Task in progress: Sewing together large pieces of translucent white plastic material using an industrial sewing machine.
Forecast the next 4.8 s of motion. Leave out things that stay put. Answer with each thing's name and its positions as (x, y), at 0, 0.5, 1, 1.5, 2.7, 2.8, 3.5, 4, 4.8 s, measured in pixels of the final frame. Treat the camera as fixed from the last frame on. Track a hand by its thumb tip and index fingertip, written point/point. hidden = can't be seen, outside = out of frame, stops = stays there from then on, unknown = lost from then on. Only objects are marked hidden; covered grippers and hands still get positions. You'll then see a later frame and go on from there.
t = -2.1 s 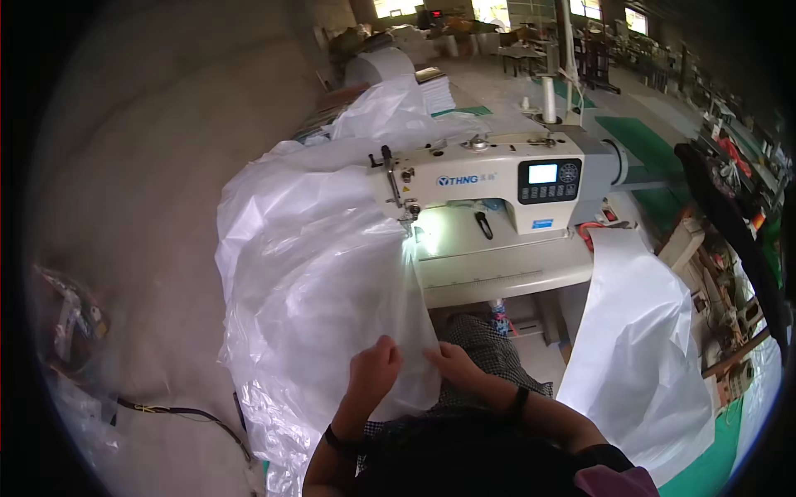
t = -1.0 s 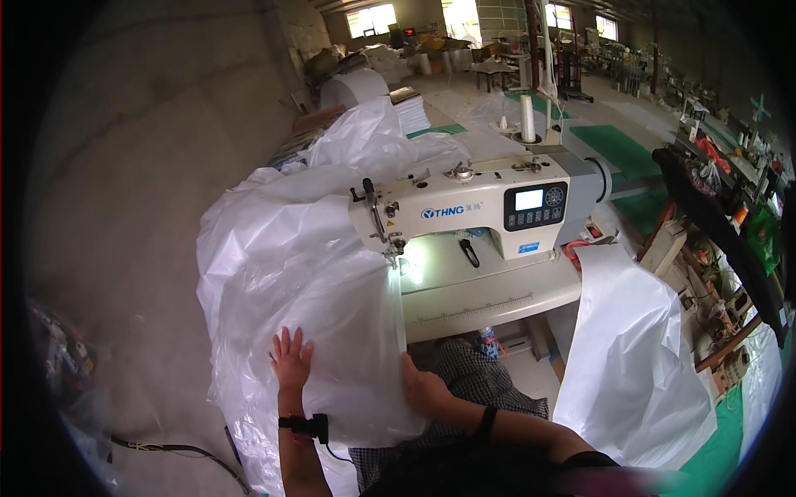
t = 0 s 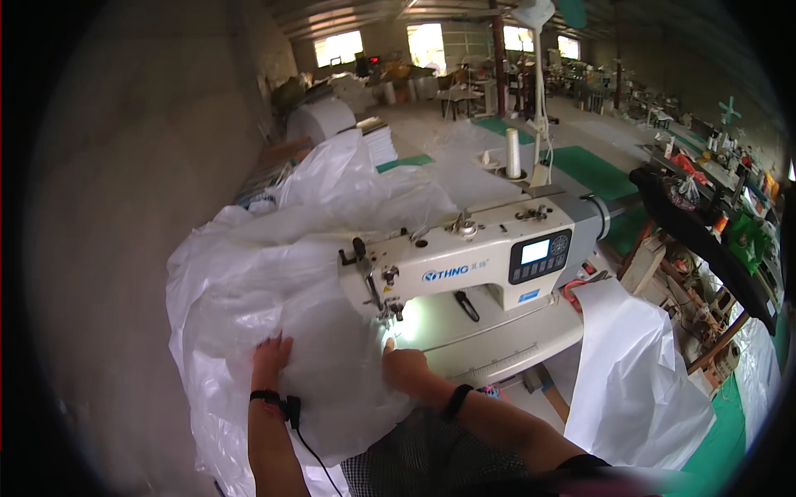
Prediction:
large translucent white plastic sheet: (286, 345) (287, 356) (291, 365) (266, 364) (279, 331) (269, 334) (235, 394) (274, 361) (280, 360)
left hand: (293, 341)/(280, 328) (370, 415)/(364, 395) (412, 470)/(411, 470) (240, 481)/(231, 477) (241, 388)/(240, 386) (246, 415)/(244, 413) outside/(249, 486) (186, 465)/(189, 467) (380, 407)/(370, 404)
right hand: (393, 367)/(395, 339) (418, 387)/(415, 392) (434, 400)/(439, 415) (419, 412)/(427, 425) (434, 416)/(438, 431) (437, 414)/(440, 430) (435, 409)/(442, 425) (436, 409)/(443, 422) (421, 404)/(416, 408)

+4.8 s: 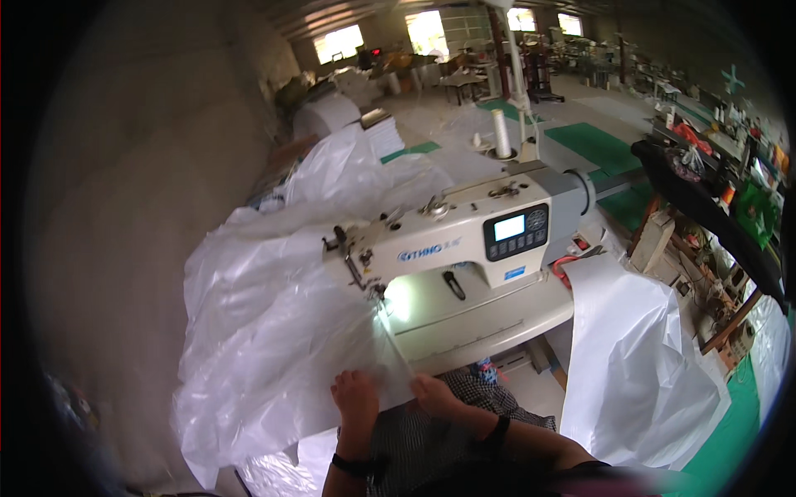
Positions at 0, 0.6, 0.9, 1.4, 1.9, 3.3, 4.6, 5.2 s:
large translucent white plastic sheet: (280, 342) (291, 353) (289, 351) (286, 351) (280, 333) (269, 317) (269, 311) (266, 308)
left hand: (372, 383)/(362, 381) (428, 413)/(411, 400) (428, 404)/(423, 385) (410, 410)/(406, 396) (272, 402)/(270, 391) (388, 352)/(388, 339) (378, 336)/(378, 322) (375, 325)/(370, 315)
right hand: (411, 381)/(409, 386) (421, 377)/(412, 379) (421, 378)/(411, 380) (419, 370)/(417, 363) (403, 382)/(404, 367) (401, 328)/(389, 326) (388, 321)/(390, 319) (387, 318)/(388, 320)

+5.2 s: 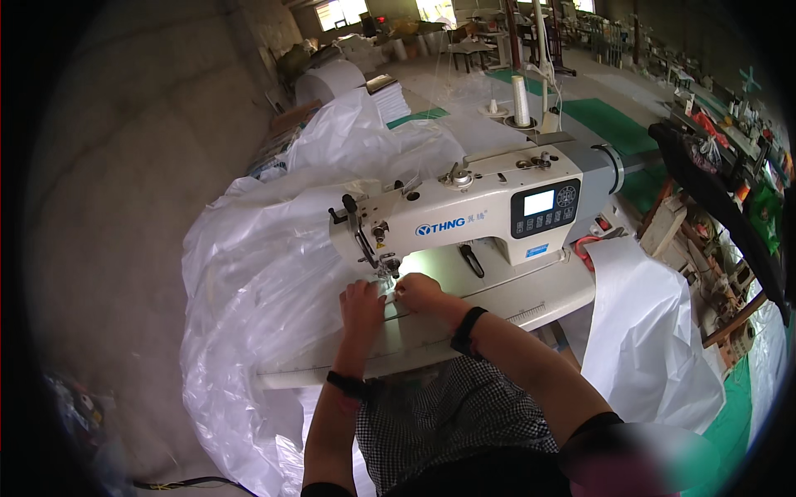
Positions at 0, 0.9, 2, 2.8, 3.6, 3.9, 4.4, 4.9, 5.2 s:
large translucent white plastic sheet: (267, 286) (262, 289) (262, 288) (283, 265) (308, 335) (306, 357) (297, 364) (294, 383) (295, 379)
left hand: (385, 301)/(379, 291) (375, 295)/(368, 295) (382, 300)/(389, 289) (275, 351)/(266, 342) (311, 300)/(308, 293) unknown
right hand: (397, 294)/(398, 296) (397, 290)/(403, 297) (410, 297)/(401, 287) (445, 420)/(438, 422) (468, 455)/(450, 436) (497, 416)/(488, 422) (407, 414)/(407, 408) (417, 374)/(423, 348) (422, 378)/(420, 347)

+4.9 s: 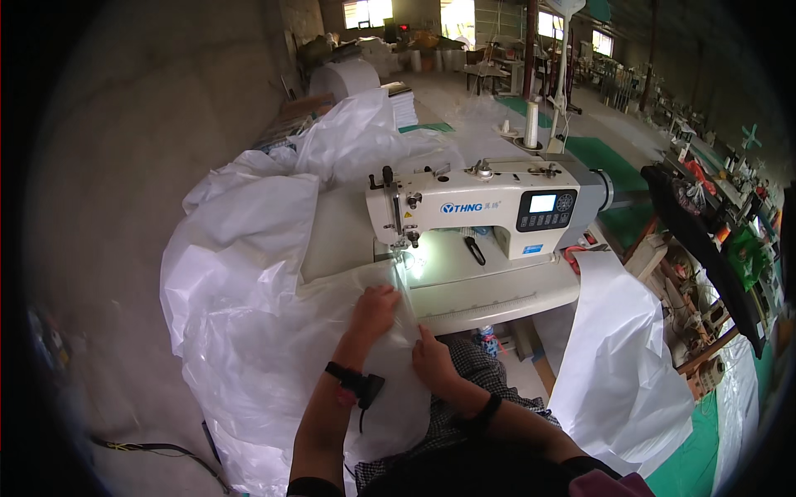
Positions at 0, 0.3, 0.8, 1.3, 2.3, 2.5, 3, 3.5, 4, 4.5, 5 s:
large translucent white plastic sheet: (292, 342) (294, 338) (290, 315) (296, 315) (290, 309) (297, 310) (301, 317) (299, 326) (299, 317) (295, 298) (299, 297)
left hand: (393, 302)/(399, 293) (371, 321)/(375, 314) (309, 312)/(300, 302) (304, 294)/(292, 285) (306, 282)/(293, 292) (306, 275)/(294, 275) (372, 335)/(358, 332) (412, 371)/(407, 373) (328, 345)/(314, 331) (303, 300)/(295, 294) (315, 302)/(302, 291)
right hand: (417, 345)/(424, 321) (419, 351)/(420, 321) (409, 306)/(411, 284) (391, 374)/(404, 368) (349, 412)/(355, 408) (413, 446)/(404, 447) (400, 361)/(416, 339) (406, 331)/(409, 320) (407, 331)/(413, 306) (399, 290)/(406, 276) (394, 380)/(396, 383)

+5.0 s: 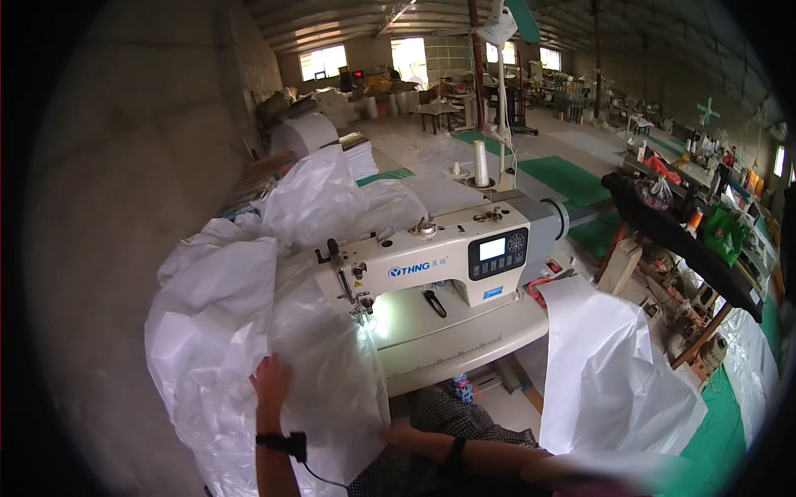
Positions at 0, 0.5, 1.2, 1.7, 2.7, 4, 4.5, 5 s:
large translucent white plastic sheet: (274, 367) (273, 334) (270, 409) (285, 421) (286, 398) (296, 390) (294, 391) (288, 392)
left hand: (290, 370)/(277, 359) (280, 387)/(269, 377) outside outside (349, 438)/(343, 436) (369, 426)/(366, 419) (408, 446)/(406, 444) (335, 425)/(322, 417)
right hand: (377, 436)/(380, 438) (388, 464)/(386, 468) outside (390, 449)/(384, 436) (398, 416)/(396, 418) (398, 415)/(394, 418) (398, 413)/(394, 420) (405, 430)/(398, 397)

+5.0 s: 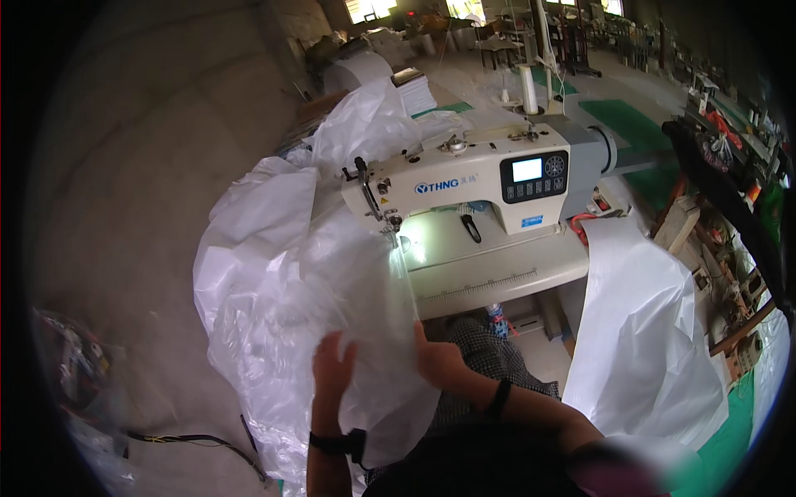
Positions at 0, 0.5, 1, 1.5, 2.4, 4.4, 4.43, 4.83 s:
large translucent white plastic sheet: (313, 311) (307, 295) (304, 285) (311, 289) (316, 329) (325, 341) (324, 340) (310, 330)
left hand: (354, 347)/(344, 338) (303, 309)/(295, 299) (300, 287)/(292, 277) (331, 315)/(324, 308) (368, 351)/(350, 340) (436, 447)/(433, 428) (421, 439)/(415, 422) (273, 439)/(265, 431)
right hand: (424, 360)/(423, 324) (405, 328)/(409, 299) (402, 285)/(405, 262) (423, 349)/(425, 342) (447, 395)/(436, 396) (465, 388)/(455, 385) (468, 387)/(457, 379) (431, 414)/(419, 388)

